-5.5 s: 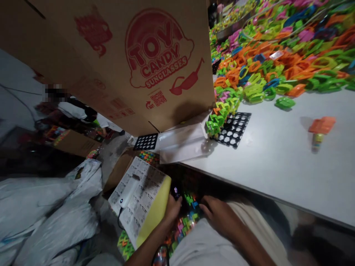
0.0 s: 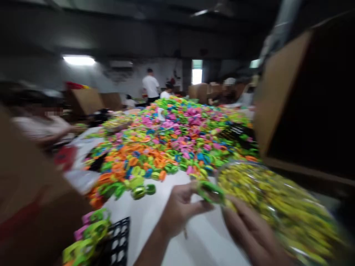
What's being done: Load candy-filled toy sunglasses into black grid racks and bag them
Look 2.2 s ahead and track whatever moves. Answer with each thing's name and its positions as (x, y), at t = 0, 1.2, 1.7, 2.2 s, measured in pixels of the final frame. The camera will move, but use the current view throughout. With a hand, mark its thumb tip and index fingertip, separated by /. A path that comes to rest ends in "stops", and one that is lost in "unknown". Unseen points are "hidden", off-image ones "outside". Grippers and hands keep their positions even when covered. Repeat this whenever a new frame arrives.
green toy sunglasses: (211, 193) (215, 202) (186, 233) (180, 256)
lime green toy sunglasses: (139, 193) (139, 193) (143, 189) (149, 191)
left hand: (223, 211)/(220, 202) (228, 228)/(220, 214) (144, 193)/(144, 195) (151, 196)/(141, 198)

